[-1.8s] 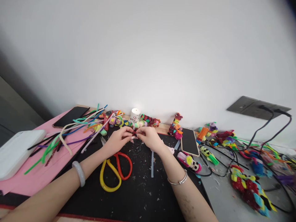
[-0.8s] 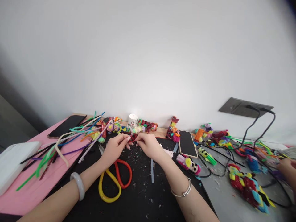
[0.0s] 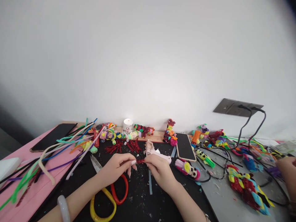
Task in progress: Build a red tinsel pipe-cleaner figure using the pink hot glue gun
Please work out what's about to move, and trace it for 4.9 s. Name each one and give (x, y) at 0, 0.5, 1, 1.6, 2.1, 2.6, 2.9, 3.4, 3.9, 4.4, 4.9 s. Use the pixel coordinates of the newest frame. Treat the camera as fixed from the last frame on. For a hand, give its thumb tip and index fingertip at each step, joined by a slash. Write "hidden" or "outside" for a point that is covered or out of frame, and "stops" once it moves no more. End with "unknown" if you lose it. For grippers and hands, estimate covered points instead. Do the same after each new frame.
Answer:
pink hot glue gun: (155, 154) (155, 154) (155, 154) (155, 154) (155, 154) (153, 154) (154, 152) (156, 152) (153, 157) (150, 158) (150, 158)
red tinsel pipe-cleaner piece: (140, 162) (140, 163) (138, 160) (139, 163) (140, 162) (129, 152) (129, 151) (128, 150) (127, 149) (131, 152) (132, 153)
left hand: (135, 162)/(136, 168) (135, 162)/(137, 169) (135, 161)/(137, 167) (137, 163)/(139, 171) (135, 161)/(137, 169) (127, 151)/(130, 155) (128, 151)/(129, 156) (127, 151)/(126, 157) (126, 150)/(126, 156) (130, 153)/(129, 161) (130, 153)/(129, 162)
right hand: (148, 163)/(142, 165) (147, 163)/(140, 165) (145, 166)/(139, 163) (145, 164)/(138, 163) (146, 164)/(140, 161) (159, 161)/(156, 150) (156, 157)/(155, 148) (156, 157)/(154, 150) (153, 163)/(151, 163) (150, 165)/(148, 165) (150, 165)/(147, 165)

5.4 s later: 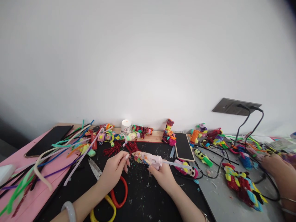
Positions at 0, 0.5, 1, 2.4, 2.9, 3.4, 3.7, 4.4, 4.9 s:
pink hot glue gun: (150, 160) (151, 158) (151, 158) (156, 153) stops
red tinsel pipe-cleaner piece: (130, 155) (130, 154) (129, 154) (141, 164) (141, 165) (141, 164) (141, 165) (140, 170) (140, 172)
left hand: (128, 155)/(129, 164) (128, 155)/(128, 163) (127, 153)/(127, 162) (138, 163)/(138, 173) (140, 166)/(138, 175) (139, 165)/(138, 174) (140, 167)/(139, 177) (138, 167)/(136, 179) (138, 169)/(134, 180)
right hand: (149, 166)/(145, 165) (149, 164)/(146, 163) (150, 164)/(147, 162) (145, 164)/(142, 166) (143, 165)/(142, 167) (144, 165)/(143, 168) (144, 165)/(145, 169) (141, 172)/(143, 174) (141, 172)/(143, 177)

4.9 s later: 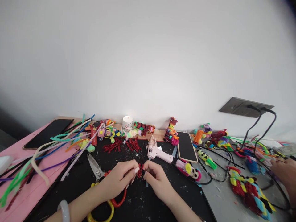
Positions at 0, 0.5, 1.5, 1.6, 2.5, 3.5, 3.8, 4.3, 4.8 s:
right hand: (142, 171)/(144, 177) (143, 175)/(146, 180) (144, 178)/(146, 182) (144, 178)/(146, 182) (143, 176)/(144, 182) stops

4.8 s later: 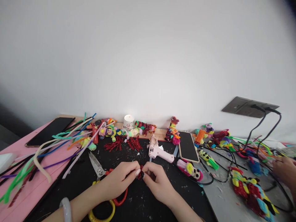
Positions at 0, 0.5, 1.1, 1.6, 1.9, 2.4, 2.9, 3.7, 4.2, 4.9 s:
red tinsel pipe-cleaner piece: (141, 173) (141, 173) (140, 174) (140, 174) (140, 174) (141, 174) (141, 174) (141, 170) (137, 159) (130, 149)
left hand: (140, 169)/(134, 179) (140, 169)/(135, 179) (140, 171)/(135, 180) (139, 170)/(135, 179) (140, 170)/(135, 180) (140, 170)/(135, 179) (140, 171)/(135, 180) (139, 168)/(134, 177) (135, 159)/(132, 168) (128, 149)/(126, 158)
right hand: (144, 174)/(145, 180) (144, 174)/(145, 180) (143, 175)/(144, 180) (144, 175)/(144, 180) (144, 174)/(144, 180) (144, 175)/(144, 181) (144, 175)/(144, 181) (143, 171)/(143, 178) (149, 164)/(148, 170) (152, 161)/(154, 172)

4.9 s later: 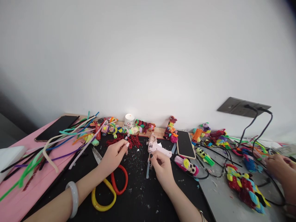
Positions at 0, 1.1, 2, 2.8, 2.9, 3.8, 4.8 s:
left hand: (129, 144)/(127, 152) (123, 145)/(123, 149) (120, 150)/(118, 152) (119, 145)/(121, 148) (119, 144)/(122, 144) (121, 145)/(124, 143) (116, 132)/(116, 134)
right hand: (151, 155)/(152, 165) (155, 154)/(157, 162) (153, 156)/(161, 164) (154, 158)/(161, 164) (154, 158)/(161, 164) (150, 159)/(150, 167) (148, 160)/(151, 171)

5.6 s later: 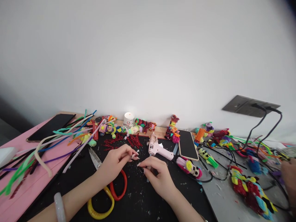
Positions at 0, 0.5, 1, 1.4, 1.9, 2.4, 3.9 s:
red tinsel pipe-cleaner piece: (136, 155) (143, 161) (143, 163) (141, 162) (142, 165) (145, 164) (135, 150)
left hand: (132, 154)/(132, 157) (135, 166)/(144, 163) (136, 169)/(141, 166) (135, 167)/(140, 166) (139, 170)/(141, 171) (140, 165)/(141, 171) (134, 151)/(134, 157)
right hand: (145, 169)/(138, 168) (143, 170)/(138, 171) (143, 171)/(141, 176) (141, 174)/(137, 175) (147, 164)/(145, 169) (149, 162)/(149, 171) (162, 152)/(161, 144)

